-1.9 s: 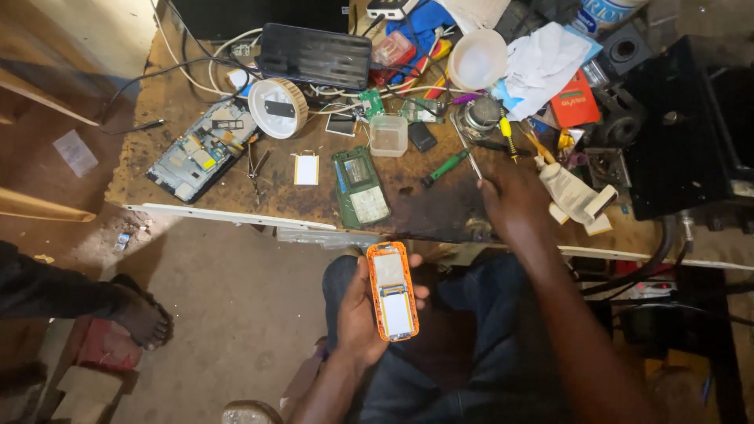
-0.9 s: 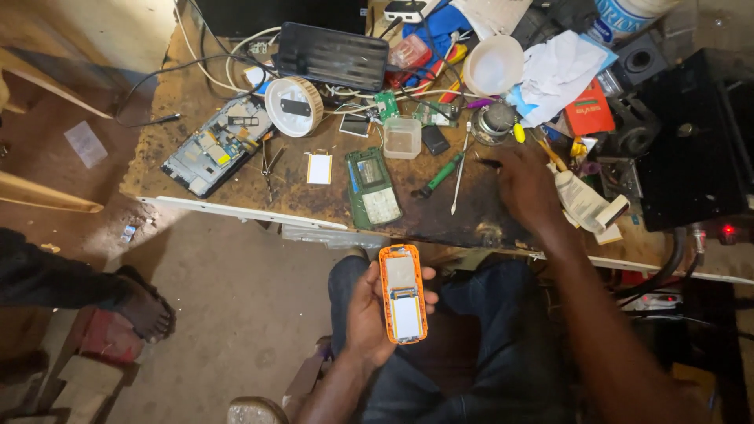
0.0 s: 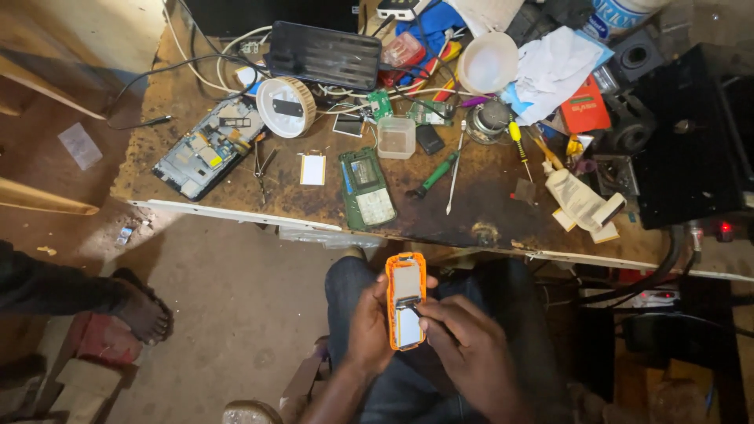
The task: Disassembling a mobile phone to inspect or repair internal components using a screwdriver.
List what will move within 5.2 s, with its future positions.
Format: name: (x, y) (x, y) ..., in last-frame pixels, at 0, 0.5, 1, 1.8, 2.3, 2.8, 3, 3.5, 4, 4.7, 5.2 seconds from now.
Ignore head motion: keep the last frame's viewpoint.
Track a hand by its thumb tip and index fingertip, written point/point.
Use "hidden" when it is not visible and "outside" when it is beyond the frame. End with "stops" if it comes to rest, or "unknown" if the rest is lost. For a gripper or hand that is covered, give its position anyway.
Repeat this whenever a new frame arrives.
black curved tweezers: (413, 306) (413, 307) (416, 309) (428, 314) (430, 310) (447, 308) stops
thin grey cover sheet: (405, 281) (407, 282) (410, 285) (415, 292) stops
left hand: (381, 277)/(426, 276) (384, 281)/(419, 268) (386, 282)/(421, 271) (395, 286)/(431, 291) (414, 292)/(433, 289) (385, 282)/(429, 278) (385, 282)/(428, 277) (387, 283)/(432, 281) (391, 283)/(435, 283) (389, 283)/(434, 282) (389, 283)/(431, 277)
right hand: (427, 323)/(417, 307) (427, 324)/(421, 308) (425, 324)/(419, 309) (430, 319)/(427, 320) (433, 315)/(430, 316) (455, 318)/(450, 310) (455, 321)/(450, 315) (453, 320)/(447, 318) (451, 318)/(446, 318) (454, 318)/(446, 306) (453, 322)/(449, 311)

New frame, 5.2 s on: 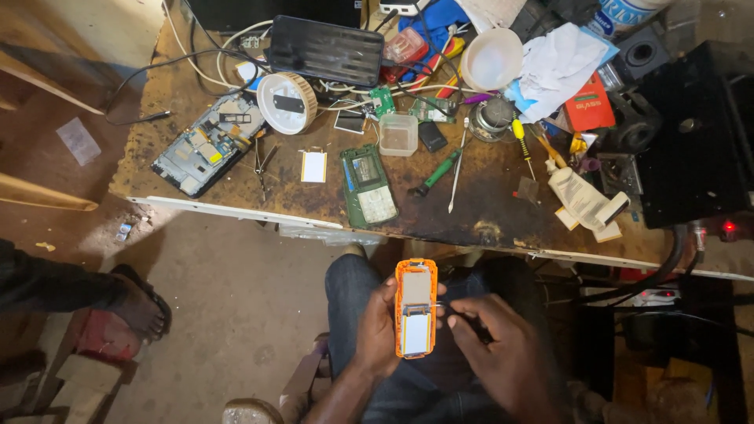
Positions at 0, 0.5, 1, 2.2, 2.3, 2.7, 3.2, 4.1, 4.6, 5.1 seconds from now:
black curved tweezers: (448, 309) (449, 309) (448, 310) (445, 305) (446, 306) (439, 314) (437, 303) (446, 291) (439, 303) (446, 293)
left hand: (390, 281)/(432, 275) (393, 282)/(432, 274) (394, 282)/(431, 273) (429, 310)/(434, 281) (428, 306)/(434, 284) (426, 306)/(431, 290) (385, 277)/(441, 302) (406, 301)/(435, 284) (425, 297)/(432, 287) (429, 293)/(436, 281)
right hand: (455, 320)/(451, 309) (455, 321)/(453, 308) (455, 321)/(451, 314) (450, 314)/(446, 311) (447, 315)/(446, 311) (439, 313)/(429, 299) (438, 304)/(434, 294) (440, 293)/(437, 285) (435, 304)/(427, 289) (442, 295)/(434, 288)

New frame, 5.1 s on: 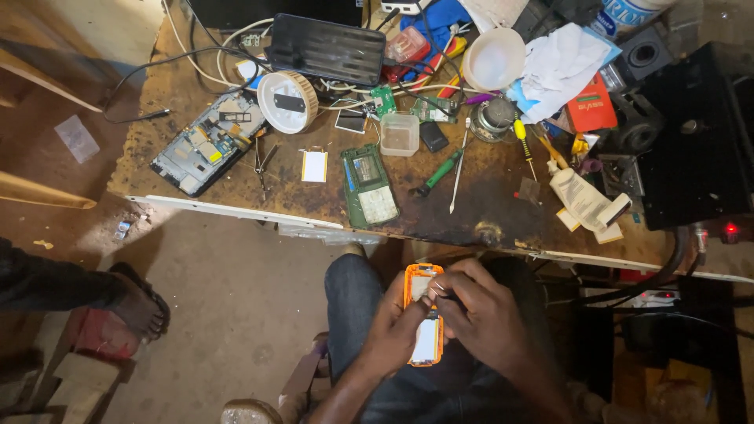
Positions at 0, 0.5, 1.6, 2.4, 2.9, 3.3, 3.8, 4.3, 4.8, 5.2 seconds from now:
orange mobile phone: (424, 314) (424, 314) (428, 317) (435, 325) (432, 323) (414, 306) (391, 288) stops
black curved tweezers: (448, 293) (452, 286) (460, 279) (475, 265) (476, 267) (463, 234) (416, 205) (416, 202) (429, 207) (418, 270)
thin grey cover sheet: (422, 286) (424, 285) (432, 279) (446, 268) (440, 269) (421, 239) (383, 221) (381, 216) (379, 226) (382, 229)
left hand: (430, 294)/(438, 281) (429, 293)/(437, 284) (432, 296)/(440, 282) (440, 302)/(449, 290) (436, 302)/(447, 283) (418, 286)/(423, 266) (392, 267)/(397, 249) (388, 265)/(395, 249) (386, 268)/(389, 248) (368, 267)/(392, 253)
right hand: (444, 296)/(436, 289) (445, 286)/(442, 283) (449, 275)/(444, 271) (459, 266)/(455, 264) (459, 265)/(455, 267) (441, 236)/(436, 236) (394, 206)/(394, 215) (395, 203)/(396, 214) (409, 206)/(409, 193) (419, 280)/(412, 260)

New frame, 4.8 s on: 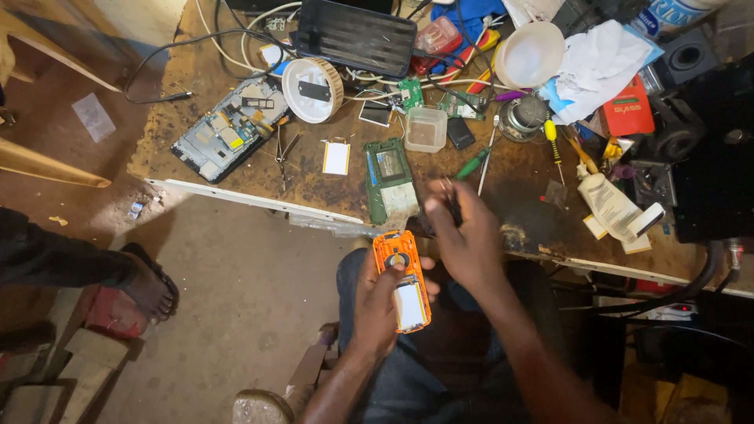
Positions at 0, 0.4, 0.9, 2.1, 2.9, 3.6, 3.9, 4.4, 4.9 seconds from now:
orange mobile phone: (402, 281) (406, 282) (405, 285) (411, 288) (414, 289) (416, 292) (417, 294) (421, 297) (422, 298)
black curved tweezers: (451, 205) (436, 268) (436, 274) (442, 274) (445, 276) (446, 276) (448, 277) (452, 281) (451, 282)
thin grey cover sheet: (397, 221) (401, 224) hidden hidden hidden (412, 240) (416, 242) (424, 245) (424, 245)
left hand: (403, 264)/(406, 244) (385, 262)/(409, 249) (381, 263)/(412, 265) (387, 262)/(418, 264) (392, 265)/(425, 267) (398, 267)/(427, 262) (400, 269)/(429, 264) stops
right hand: (431, 203)/(430, 189) (437, 279)/(430, 257) (427, 281)/(432, 270) (430, 277)/(434, 274) (435, 280)/(442, 278) (440, 280)/(446, 271) (443, 279)/(444, 280) (448, 281)/(453, 282) (451, 289)/(454, 280)

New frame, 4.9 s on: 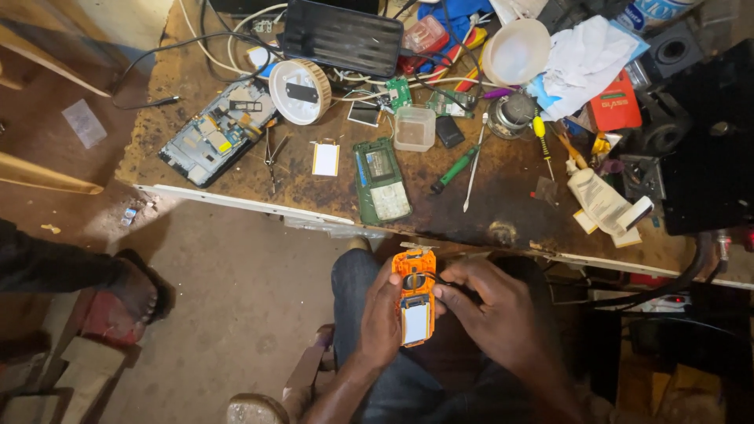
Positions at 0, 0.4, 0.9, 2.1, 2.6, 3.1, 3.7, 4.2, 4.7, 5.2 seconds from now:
right hand: (443, 289)/(446, 279) (440, 291)/(442, 285) (438, 289)/(440, 292) (439, 287)/(439, 289) (438, 287)/(439, 291) (439, 294)/(439, 282) (439, 288)/(440, 296) stops

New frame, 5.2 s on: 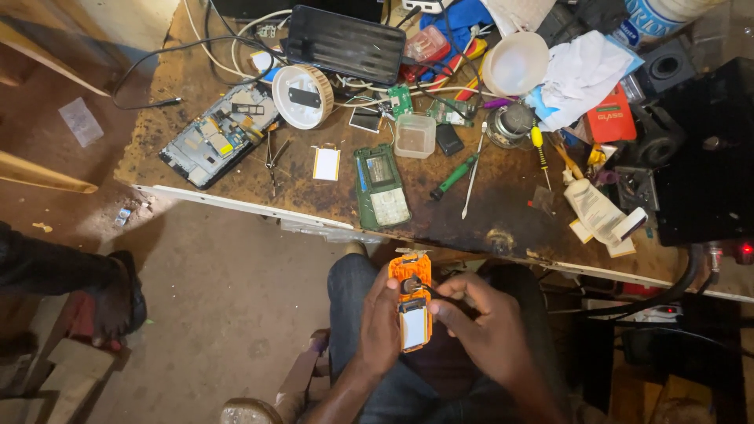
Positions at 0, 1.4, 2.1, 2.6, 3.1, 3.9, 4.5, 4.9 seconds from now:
orange mobile phone: (411, 303) (406, 300) (404, 297) (409, 300) (406, 299) (392, 295) (387, 298) (369, 296)
black curved tweezers: (439, 297) (441, 308) (428, 341) (416, 345) (410, 342) (410, 351) (403, 354) (399, 345)
left hand: (393, 277)/(421, 274) (377, 274)/(418, 272) (373, 272)/(423, 283) (385, 272)/(431, 287) (382, 270)/(427, 283) (355, 269)/(408, 255) (347, 277)/(405, 263) (328, 287)/(375, 262)
right hand: (434, 304)/(440, 298) (448, 318)/(444, 308) (419, 349)/(418, 325) (420, 348)/(411, 327) (422, 345)/(410, 320) (417, 360)/(412, 349) (408, 359)/(406, 352) (407, 358)/(403, 344)

